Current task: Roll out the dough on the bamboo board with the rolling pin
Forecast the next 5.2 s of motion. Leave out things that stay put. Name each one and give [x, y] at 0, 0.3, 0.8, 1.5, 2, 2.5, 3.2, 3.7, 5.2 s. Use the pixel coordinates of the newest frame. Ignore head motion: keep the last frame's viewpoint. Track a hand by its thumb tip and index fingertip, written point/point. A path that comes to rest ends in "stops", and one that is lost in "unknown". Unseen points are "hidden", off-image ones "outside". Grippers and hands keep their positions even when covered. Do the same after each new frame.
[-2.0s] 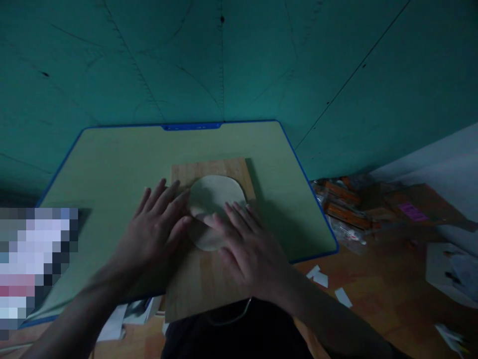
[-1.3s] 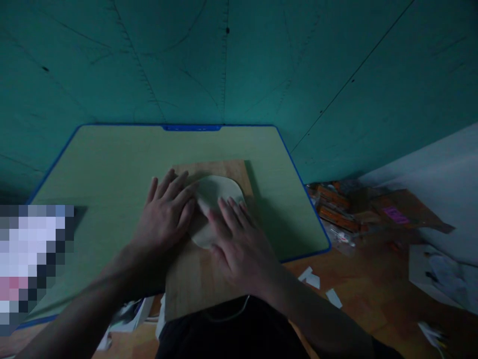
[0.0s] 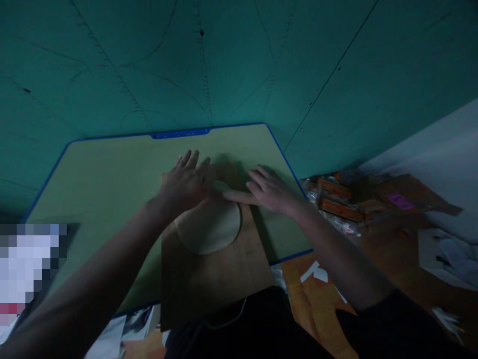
wooden rolling pin: [228, 194] [228, 202] [219, 221] [212, 230] [234, 205] [203, 222] [208, 218] [236, 225] [211, 224]
left hand: [210, 177]/[214, 173] [216, 181]/[218, 171] [202, 218]/[207, 195] [193, 229]/[194, 202] [230, 170]/[215, 158] [191, 197]/[196, 183] [206, 183]/[204, 168] [231, 175]/[223, 166] [214, 193]/[211, 172]
right hand: [250, 190]/[245, 188] [253, 199]/[244, 191] [238, 251]/[235, 217] [224, 280]/[224, 236] [237, 217]/[240, 190] [215, 263]/[198, 232] [207, 258]/[207, 215] [249, 233]/[238, 206] [219, 271]/[200, 240]

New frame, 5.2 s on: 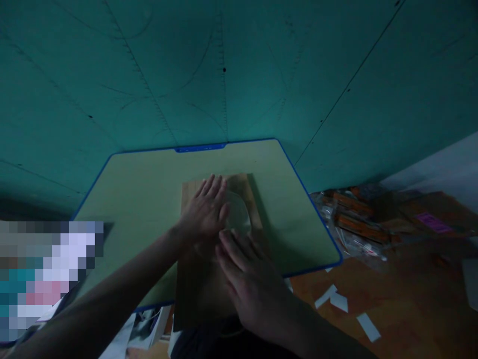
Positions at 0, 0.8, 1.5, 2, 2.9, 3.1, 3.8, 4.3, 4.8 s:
wooden rolling pin: [223, 232] [215, 233] [219, 249] [254, 245] [254, 239] [239, 249] [241, 237] [230, 242] [205, 257]
left hand: [227, 203]/[224, 183] [207, 212]/[213, 194] [203, 222]/[209, 201] [258, 201]/[257, 190] [281, 215]/[275, 199] [257, 222]/[255, 210] [282, 246]/[268, 228] [278, 311]/[271, 273] [235, 328]/[242, 295]
right hand: [228, 279]/[212, 247] [203, 313]/[199, 269] [233, 209]/[229, 188] [257, 291]/[237, 264] [260, 308]/[237, 269] [227, 341]/[206, 300] [219, 198]/[210, 194] [204, 208]/[193, 206] [168, 220]/[155, 212]

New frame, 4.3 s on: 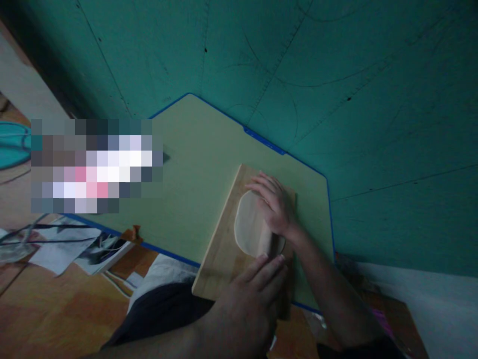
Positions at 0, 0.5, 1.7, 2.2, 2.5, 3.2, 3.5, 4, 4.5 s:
wooden rolling pin: [264, 243] [245, 244] [256, 242] [235, 232] [250, 237] [251, 237] [228, 213] [249, 230] [241, 190]
left hand: [283, 329]/[286, 292] [242, 322]/[265, 298] [272, 323]/[280, 293] [207, 296]/[246, 267] [216, 298]/[251, 274] [194, 271]/[242, 256] [213, 221]/[216, 194] [235, 265]/[239, 227] [241, 168]/[234, 153]
right hand: [255, 198]/[242, 188] [224, 188]/[213, 173] [261, 203]/[253, 182] [235, 196]/[227, 179] [259, 219]/[256, 197] [262, 231]/[262, 209] [239, 200]/[250, 176] [256, 248]/[263, 216] [255, 185]/[263, 168]

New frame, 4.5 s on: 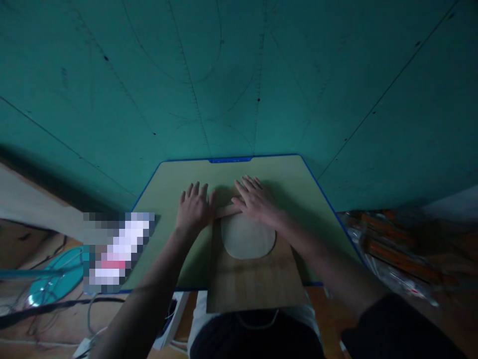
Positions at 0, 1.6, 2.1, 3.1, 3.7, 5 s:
wooden rolling pin: [226, 210] [220, 203] [234, 227] [238, 236] [239, 237] [263, 236]
left hand: [214, 195]/[207, 187] [213, 201]/[214, 194] [209, 253]/[216, 227] [229, 288]/[245, 264] [227, 286]/[243, 262] [300, 299]/[300, 279]
right hand: [232, 201]/[235, 184] [221, 183]/[223, 177] [246, 226]/[245, 201] [243, 213]/[237, 204] [235, 209]/[228, 204] [248, 203]/[238, 191]

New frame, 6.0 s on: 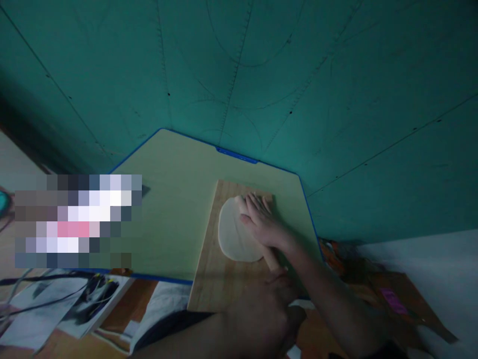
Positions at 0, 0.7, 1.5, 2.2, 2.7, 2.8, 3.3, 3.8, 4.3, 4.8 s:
wooden rolling pin: [267, 249] [262, 227] [265, 223] [227, 223] [224, 215] [225, 221] [231, 214] [236, 232] [233, 199] [235, 212]
left hand: [301, 327]/[299, 322] [252, 214]/[245, 194] [261, 200]/[254, 186] [216, 224]/[210, 200] [210, 208]/[207, 195] [211, 225]/[208, 205] [227, 206]/[218, 189] [232, 243]/[227, 210] [232, 174]/[223, 171] [234, 204]/[227, 192]
right hand: [243, 215]/[244, 197] [270, 238]/[271, 222] [280, 225]/[276, 214] [256, 192]/[249, 191] [246, 194]/[247, 182] [248, 205]/[248, 190] [247, 191]/[245, 182] [246, 234]/[250, 211] [254, 175]/[250, 176] [250, 200]/[250, 190]

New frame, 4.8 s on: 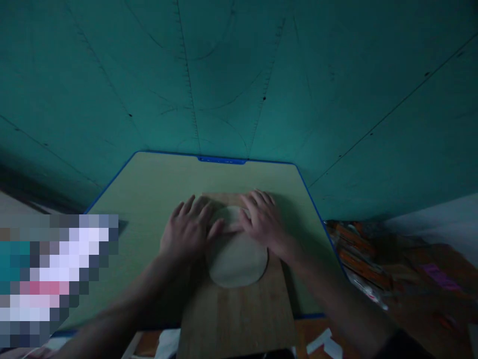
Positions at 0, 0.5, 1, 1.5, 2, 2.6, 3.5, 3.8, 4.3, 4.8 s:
wooden rolling pin: [225, 227] [225, 226] [229, 233] [225, 259] [225, 231] [224, 218] [196, 234] [199, 247] [233, 224] [252, 236]
left hand: [220, 220]/[213, 206] [220, 221]/[212, 206] [231, 241]/[218, 210] [267, 345]/[250, 260] [220, 241]/[217, 217] [221, 215]/[209, 194] [183, 245]/[180, 231] [188, 268]/[185, 241] [225, 219]/[223, 206] [240, 228]/[237, 215]
right hand: [239, 210]/[239, 198] [241, 206]/[241, 199] [238, 226]/[243, 203] [247, 281]/[239, 245] [241, 227]/[239, 208] [232, 207]/[235, 190] [210, 203]/[207, 194] [213, 243]/[215, 215] [252, 210]/[251, 198] [274, 242]/[266, 221]

